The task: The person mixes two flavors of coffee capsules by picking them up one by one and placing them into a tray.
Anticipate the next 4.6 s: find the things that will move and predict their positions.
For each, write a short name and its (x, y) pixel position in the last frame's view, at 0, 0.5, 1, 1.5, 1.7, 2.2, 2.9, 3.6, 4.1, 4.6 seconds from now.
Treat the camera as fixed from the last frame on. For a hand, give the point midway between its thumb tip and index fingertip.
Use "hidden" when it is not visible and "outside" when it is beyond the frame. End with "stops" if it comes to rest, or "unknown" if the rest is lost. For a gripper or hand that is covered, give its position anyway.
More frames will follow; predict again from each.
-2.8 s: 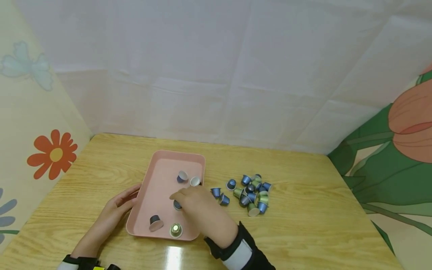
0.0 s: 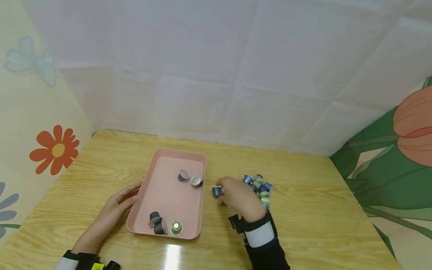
blue coffee capsule: hidden hidden hidden (223, 197) (219, 194) (212, 197) (187, 211) hidden hidden (191, 222)
right hand: (225, 193) (229, 199) (229, 202) (231, 199) (228, 197) (217, 199) (195, 211) (184, 224) (186, 218) (196, 204)

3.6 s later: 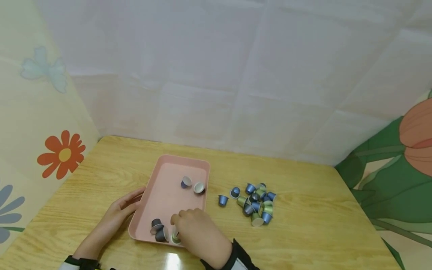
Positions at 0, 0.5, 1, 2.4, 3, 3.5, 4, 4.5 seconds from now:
blue coffee capsule: (223, 200) (223, 200) (223, 200) (221, 200) (221, 201) (221, 199) (214, 202) hidden
right hand: (185, 232) (187, 226) (198, 211) (226, 201) (229, 201) (226, 198) (221, 200) (203, 218)

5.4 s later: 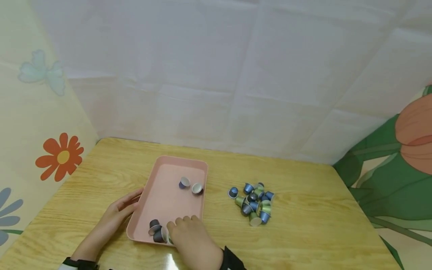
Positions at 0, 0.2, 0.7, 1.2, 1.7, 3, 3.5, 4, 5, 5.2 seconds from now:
green coffee capsule: (240, 202) (240, 202) (240, 202) hidden hidden (238, 201) (235, 199) (230, 198) hidden hidden
right hand: (184, 240) (185, 238) (199, 218) (222, 200) (240, 194) (246, 200) (242, 195) (237, 198) (209, 206) (202, 214)

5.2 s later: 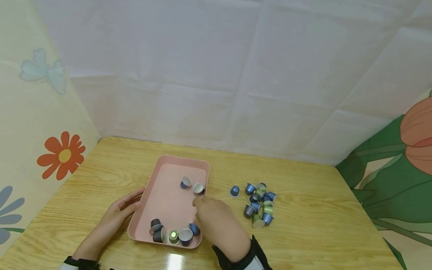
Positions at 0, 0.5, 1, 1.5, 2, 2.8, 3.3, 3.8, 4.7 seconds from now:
green coffee capsule: hidden (185, 226) (182, 225) (180, 224) (179, 223) stops
right hand: (203, 215) (192, 228) (188, 232) (189, 228) (189, 223) (211, 190) (231, 184) (236, 189) (239, 195)

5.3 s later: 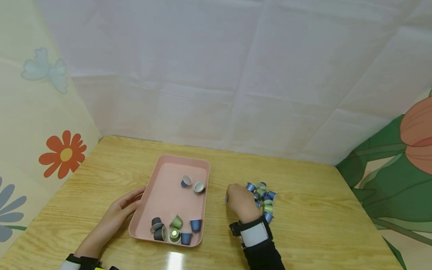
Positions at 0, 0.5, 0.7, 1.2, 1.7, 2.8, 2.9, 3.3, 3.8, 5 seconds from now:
blue coffee capsule: (228, 198) (224, 199) (222, 199) (212, 203) (195, 210) hidden hidden hidden hidden (183, 219)
right hand: (240, 200) (234, 199) (231, 198) (220, 204) (205, 209) (187, 225) (185, 227) (184, 228) (181, 227) (199, 211)

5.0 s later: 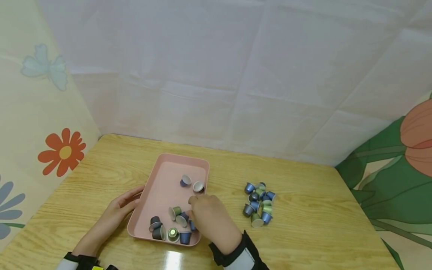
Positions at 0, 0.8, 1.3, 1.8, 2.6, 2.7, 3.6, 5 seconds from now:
dark gray coffee capsule: (248, 210) hidden hidden (246, 208) hidden hidden (225, 198) hidden
right hand: (198, 211) (233, 200) (249, 200) (253, 206) (253, 203) (252, 199) (232, 194) (199, 208)

